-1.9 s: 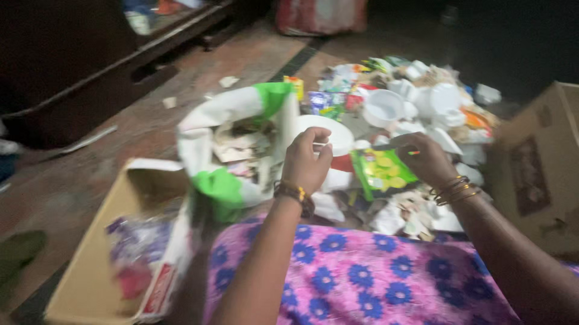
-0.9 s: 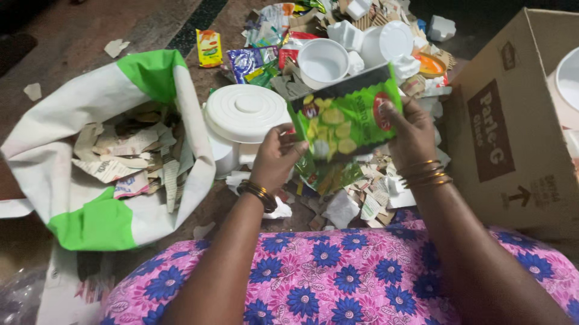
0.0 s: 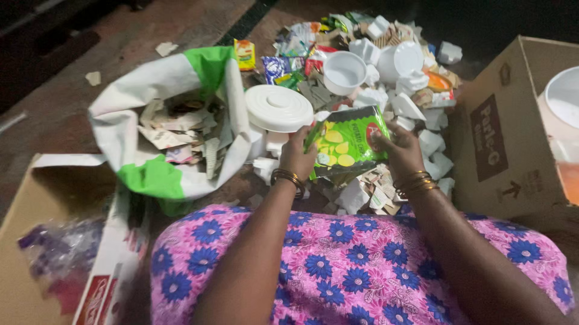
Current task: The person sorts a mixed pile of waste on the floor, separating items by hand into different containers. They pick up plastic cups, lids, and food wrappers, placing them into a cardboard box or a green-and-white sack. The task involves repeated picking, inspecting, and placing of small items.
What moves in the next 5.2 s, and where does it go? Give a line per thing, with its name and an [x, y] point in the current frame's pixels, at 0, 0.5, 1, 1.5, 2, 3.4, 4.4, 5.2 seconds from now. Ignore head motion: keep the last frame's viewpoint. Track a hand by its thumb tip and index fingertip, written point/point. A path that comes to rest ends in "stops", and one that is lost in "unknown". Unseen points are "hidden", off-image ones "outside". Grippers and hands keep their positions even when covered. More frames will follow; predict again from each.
green and black potato chips packet: [348, 142] [279, 136] [100, 223] [91, 238] [76, 263] [76, 263] [76, 263] hidden
green corn puffs packet: [345, 166] [345, 166] [345, 166] [345, 166] [345, 166] [346, 151] [209, 123] [138, 210]
left hand: [314, 145]/[311, 129] [242, 150]/[234, 134] [87, 254]/[24, 256] [129, 241]/[92, 230] [276, 149]/[258, 125] [321, 154]/[317, 140] [172, 173]/[119, 146] [106, 239]/[25, 237]
right hand: [374, 135]/[374, 122] [311, 117]/[309, 102] [127, 178]/[122, 159] [184, 156]/[175, 144] [376, 123]/[372, 118] [365, 142]/[362, 134] [233, 134]/[239, 95] [185, 151]/[172, 141]

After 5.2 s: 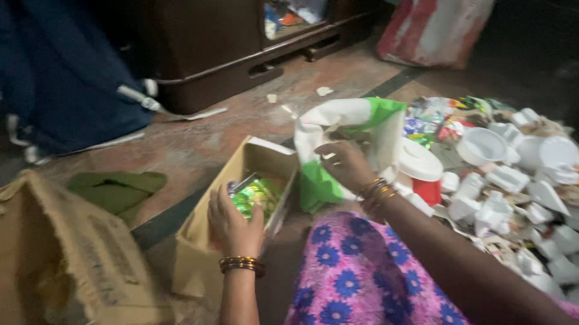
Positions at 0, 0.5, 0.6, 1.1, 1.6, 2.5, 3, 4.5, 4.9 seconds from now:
green corn puffs packet: [255, 197] [209, 209] stops
round white plastic lid: [418, 160] [418, 160] [418, 160] [418, 151] [440, 156] [453, 179] [455, 198] hidden hidden
left hand: [258, 204]/[223, 183] [414, 189]/[411, 169] [409, 190]/[405, 174] [389, 177]/[380, 177] [406, 167]/[402, 163] [396, 168]/[405, 175] [404, 190]/[403, 176] outside outside
right hand: [324, 162]/[317, 152] [472, 176]/[463, 170] [475, 191]/[467, 186] [464, 199]/[459, 194] [464, 196]/[459, 190] [470, 201]/[471, 184] [484, 208]/[477, 199] outside outside

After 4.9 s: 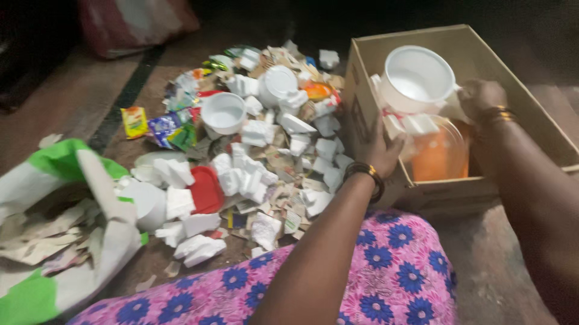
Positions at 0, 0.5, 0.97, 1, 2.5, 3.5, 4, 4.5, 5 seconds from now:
white foam chunk: [201, 223] [201, 223] [201, 223] [201, 222] [217, 180] [243, 133] hidden hidden hidden
left hand: [404, 136]/[376, 108] [261, 196]/[254, 185] [222, 185]/[219, 177] [225, 185]/[221, 177] [234, 169]/[227, 171] [255, 135]/[247, 126] [386, 107]/[382, 94] [232, 173]/[230, 165] [245, 182]/[238, 174]
right hand: [460, 90]/[465, 83] [329, 110]/[325, 101] [253, 178]/[244, 167] [252, 180]/[242, 168] [234, 194]/[232, 163] [266, 143]/[271, 119] [446, 88]/[483, 59] [260, 155]/[258, 138] [249, 189]/[244, 183]

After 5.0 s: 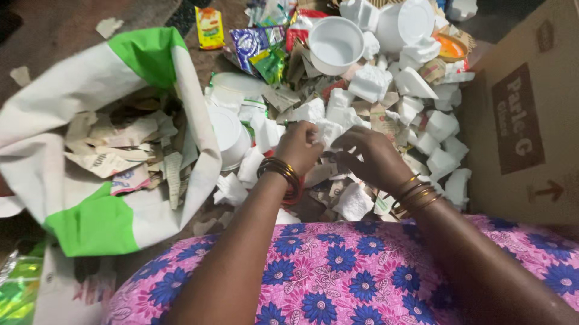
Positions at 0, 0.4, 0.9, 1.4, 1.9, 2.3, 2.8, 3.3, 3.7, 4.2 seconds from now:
rough white foam chunk: [353, 201] [353, 201] [336, 168] [335, 156] [335, 132] [332, 127] [408, 93] outside outside hidden
left hand: [323, 145]/[314, 131] [336, 166]/[326, 150] [282, 152]/[278, 137] [324, 181]/[317, 142] [334, 141]/[324, 115] [329, 135]/[317, 112] [397, 114]/[374, 78] outside [511, 141]/[509, 115] [282, 165]/[270, 148]
right hand: [341, 158]/[336, 149] [362, 190]/[348, 175] [350, 161]/[346, 150] [350, 142]/[349, 131] [355, 130]/[356, 115] [349, 137]/[352, 113] [419, 113]/[426, 83] outside outside [360, 160]/[357, 144]

